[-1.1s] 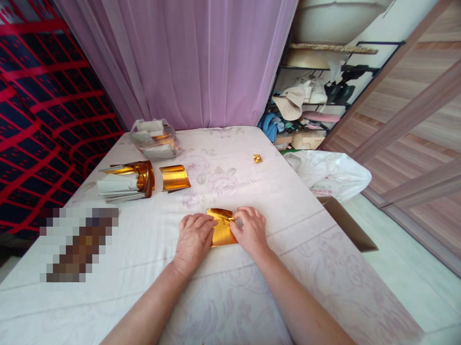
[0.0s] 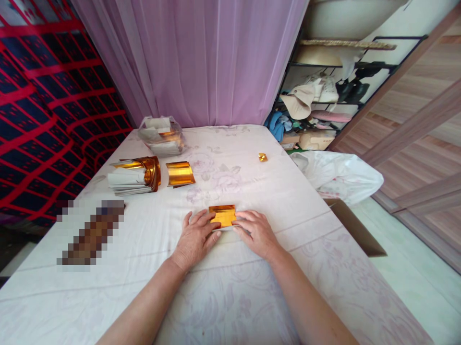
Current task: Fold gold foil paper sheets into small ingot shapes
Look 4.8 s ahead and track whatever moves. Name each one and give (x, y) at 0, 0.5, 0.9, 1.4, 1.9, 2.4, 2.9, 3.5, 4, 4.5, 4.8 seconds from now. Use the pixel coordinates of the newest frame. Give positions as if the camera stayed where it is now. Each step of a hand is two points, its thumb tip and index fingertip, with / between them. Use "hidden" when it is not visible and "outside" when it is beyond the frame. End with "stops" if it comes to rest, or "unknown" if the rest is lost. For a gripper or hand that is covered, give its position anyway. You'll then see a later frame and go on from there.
left hand: (218, 233)/(221, 227) (215, 231)/(221, 220) (229, 246)/(231, 229) (229, 247)/(229, 228) (228, 246)/(228, 228) (230, 245)/(228, 228) (230, 244)/(228, 227) (231, 245)/(228, 227) (231, 244)/(230, 227) (225, 246)/(224, 229) (215, 247)/(216, 230)
right hand: (235, 227)/(231, 226) (233, 220)/(234, 224) (233, 219)/(235, 223) (232, 218)/(236, 223) (232, 218)/(236, 222) (233, 218)/(237, 222) (233, 218)/(235, 220) (232, 223)/(234, 220) (237, 224)/(235, 220) stops

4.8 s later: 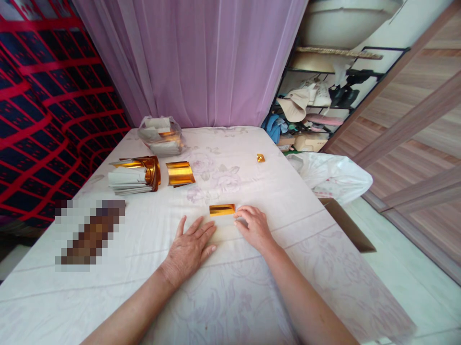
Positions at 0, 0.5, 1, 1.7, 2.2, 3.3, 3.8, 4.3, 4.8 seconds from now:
left hand: (216, 245)/(217, 228) (218, 241)/(214, 231) (218, 241)/(213, 232) (215, 240)/(214, 226) (215, 240)/(217, 220) (208, 219)/(209, 213) (207, 219)/(208, 221) (202, 213)/(199, 211) (203, 212)/(199, 203)
right hand: (237, 221)/(234, 218) (237, 221)/(234, 217) (235, 220)/(238, 215) (235, 219)/(234, 213) (236, 219)/(234, 214) (237, 215)/(235, 218) (236, 215)/(233, 217) (237, 218)/(230, 219) (232, 224)/(222, 217)

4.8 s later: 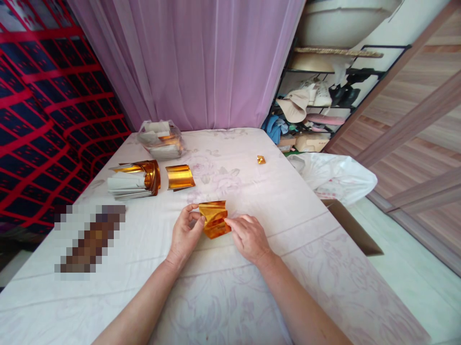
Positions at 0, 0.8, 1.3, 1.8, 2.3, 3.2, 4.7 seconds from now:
gold foil paper sheet with white backing: (215, 218) (230, 216) (225, 227) (223, 222) (222, 224) (223, 226) (226, 222)
left hand: (203, 217)/(199, 207) (212, 224)/(215, 215) (215, 230)/(210, 208) (220, 237)/(225, 230) (226, 248)/(226, 230) (230, 248)/(226, 230) (218, 229)/(222, 227)
right hand: (233, 228)/(222, 221) (233, 224)/(236, 239) (233, 224)/(237, 230) (233, 224)/(231, 214) (240, 223)/(235, 217) (239, 241)/(232, 233) (237, 222)/(239, 228)

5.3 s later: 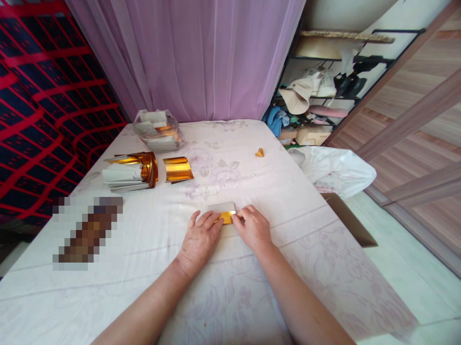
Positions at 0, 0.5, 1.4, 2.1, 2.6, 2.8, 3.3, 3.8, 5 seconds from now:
left hand: (219, 228)/(224, 221) (228, 241)/(229, 224) (228, 241)/(228, 226) (227, 240)/(229, 225) (227, 241)/(228, 224) (224, 245)/(226, 227) (215, 243)/(216, 228) (216, 244)/(218, 228) (213, 228)/(217, 227)
right hand: (235, 215)/(237, 221) (236, 215)/(238, 222) (235, 217)/(236, 218) (242, 219)/(238, 220) (232, 216)/(228, 218) (231, 216)/(228, 218) (225, 220)/(228, 219) (228, 221)/(227, 220) (229, 221)/(226, 220)

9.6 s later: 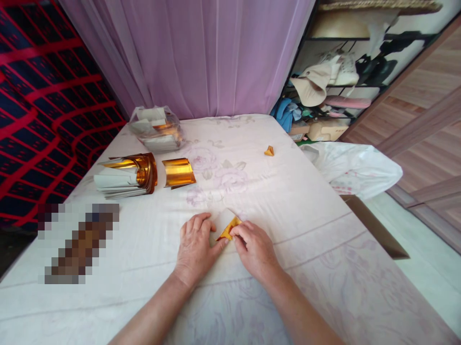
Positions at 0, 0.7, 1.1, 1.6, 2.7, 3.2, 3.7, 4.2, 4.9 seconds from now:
left hand: (221, 237)/(214, 233) (213, 236)/(214, 231) (211, 237)/(214, 232) (210, 237)/(215, 233) (222, 242)/(220, 232) (221, 240)/(220, 230) (218, 237)/(219, 231) (213, 240)/(215, 237) (213, 238)/(214, 239)

